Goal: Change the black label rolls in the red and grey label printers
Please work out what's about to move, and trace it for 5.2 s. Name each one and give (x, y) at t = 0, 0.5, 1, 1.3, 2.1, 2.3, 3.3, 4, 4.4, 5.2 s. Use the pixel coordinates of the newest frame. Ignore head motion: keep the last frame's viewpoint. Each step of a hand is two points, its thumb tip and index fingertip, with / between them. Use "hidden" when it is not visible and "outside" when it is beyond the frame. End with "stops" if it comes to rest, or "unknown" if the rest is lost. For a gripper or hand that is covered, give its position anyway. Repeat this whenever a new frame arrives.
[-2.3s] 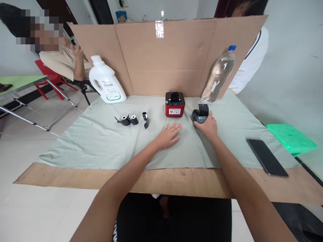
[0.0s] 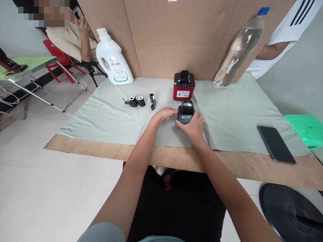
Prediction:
black label roll: hidden hidden hidden hidden hidden hidden (184, 109) (179, 102) (175, 97) (178, 104)
left hand: (177, 114)/(176, 116) (177, 114)/(175, 117) (176, 112)/(175, 117) (179, 109)/(178, 109) (178, 113)/(181, 108) (180, 114)/(182, 113) (174, 109)/(174, 108) (174, 99)/(176, 101) (173, 99)/(175, 98) (181, 111)/(179, 95)
right hand: (177, 122)/(193, 111) (177, 122)/(194, 110) (181, 118)/(193, 111) (197, 110)/(192, 110) (198, 107)/(199, 99) (197, 106)/(198, 99) (188, 113)/(188, 110) (179, 105)/(180, 100) (178, 102)/(176, 96) (178, 100)/(178, 94)

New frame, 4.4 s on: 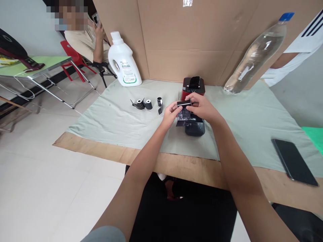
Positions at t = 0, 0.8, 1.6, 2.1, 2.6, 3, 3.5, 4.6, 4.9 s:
black label roll: (184, 104) (187, 111) (187, 113) (186, 112) (184, 113) (180, 110) (183, 101) (147, 112) (145, 111)
left hand: (183, 106)/(183, 104) (189, 119)/(188, 102) (193, 126)/(192, 106) (194, 122)/(188, 106) (191, 121)/(186, 108) (190, 115)/(183, 104) (182, 104)/(180, 104) (152, 115)/(149, 111) (151, 113)/(147, 108)
right hand: (187, 109)/(186, 102) (188, 107)/(187, 100) (193, 112)/(191, 104) (193, 111)/(192, 103) (183, 106)/(186, 104) (182, 109)/(183, 105) (182, 105)/(185, 99) (160, 129)/(160, 120) (159, 130)/(159, 122)

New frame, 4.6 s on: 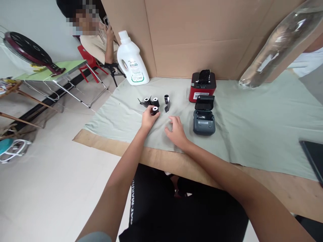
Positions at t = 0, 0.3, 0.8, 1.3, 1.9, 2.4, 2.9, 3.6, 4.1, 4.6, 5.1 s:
black label roll: (155, 102) (155, 102) (155, 102) (156, 102) (181, 108) (193, 115) (205, 109) (203, 115) (204, 116) hidden hidden
left hand: (160, 113)/(157, 109) (158, 112)/(154, 106) (155, 110)/(147, 105) (159, 95)/(156, 93) (179, 112)/(185, 103) (193, 119)/(193, 106) (199, 126)/(201, 127) (204, 128)/(206, 128) (206, 125)/(208, 125) (209, 110)/(214, 109) (198, 111)/(198, 106)
right hand: (167, 128)/(167, 119) (166, 128)/(166, 120) (166, 128)/(166, 119) (167, 128)/(166, 120) (186, 115)/(188, 107) (202, 116)/(202, 112) (209, 111)/(213, 108) (207, 112)/(207, 110) (215, 107)/(216, 102) (210, 113)/(210, 108) (210, 115)/(210, 107)

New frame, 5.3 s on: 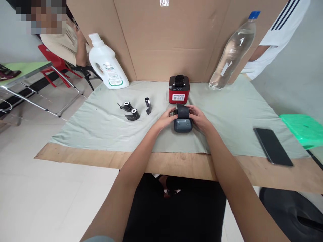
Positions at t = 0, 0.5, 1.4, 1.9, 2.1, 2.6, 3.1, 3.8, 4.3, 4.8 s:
red label printer: (179, 90) (179, 90) (179, 90) (179, 89) (178, 91) (177, 118) stops
grey label printer: (183, 121) (182, 120) (209, 95) (212, 97) stops
left hand: (179, 115)/(177, 107) (179, 114)/(180, 108) (166, 106)/(169, 104) unknown
right hand: (186, 114)/(186, 106) (176, 124)/(190, 111) (200, 101)/(224, 86) (175, 98)/(184, 86) (175, 106)/(186, 89) (174, 131)/(186, 112) (177, 131)/(189, 109) stops

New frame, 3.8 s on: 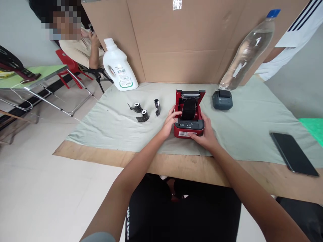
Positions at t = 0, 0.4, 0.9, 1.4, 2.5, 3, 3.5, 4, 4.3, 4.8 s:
black label roll: (137, 108) (137, 108) (137, 108) hidden hidden (136, 108) (159, 100) (189, 99) (191, 102) (190, 109)
black label roll: (189, 113) (188, 116) (188, 113) (138, 102) (148, 102) stops
left hand: (177, 120)/(183, 114) (188, 114)/(190, 116) (187, 114)/(189, 111) (145, 102)/(139, 99) (153, 104)/(145, 102) (139, 109)/(137, 105) (156, 105)/(161, 97) (194, 105)/(200, 97) (189, 107)/(192, 102) (186, 111)/(186, 112)
right hand: (187, 134)/(199, 112) (188, 134)/(199, 112) (188, 134)/(199, 111) (188, 134)/(199, 111) (188, 135)/(199, 111) (188, 135)/(199, 111) (196, 121)/(198, 110) (195, 104)/(190, 104) (196, 102)/(192, 101) (192, 114)/(191, 114)

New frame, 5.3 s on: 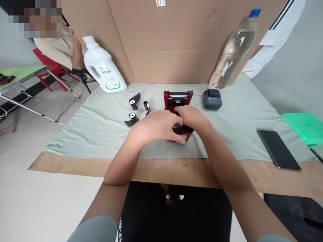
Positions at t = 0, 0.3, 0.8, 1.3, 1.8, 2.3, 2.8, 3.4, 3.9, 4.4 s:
left hand: (182, 138)/(179, 132) (167, 126)/(171, 129) (169, 121)/(169, 127) (176, 114)/(175, 122) (179, 105)/(179, 111) (172, 108)/(172, 114) (172, 109)/(173, 113) (175, 107)/(174, 112) (176, 108)/(175, 113) (169, 117)/(170, 106)
right hand: (177, 120)/(177, 120) (180, 119)/(176, 117) (191, 89)/(189, 86) (189, 95)/(186, 96) (188, 113)/(186, 115) (184, 115)/(181, 108) (181, 111)/(180, 109) (183, 103)/(182, 103) (180, 114)/(180, 107) (180, 117)/(183, 102)

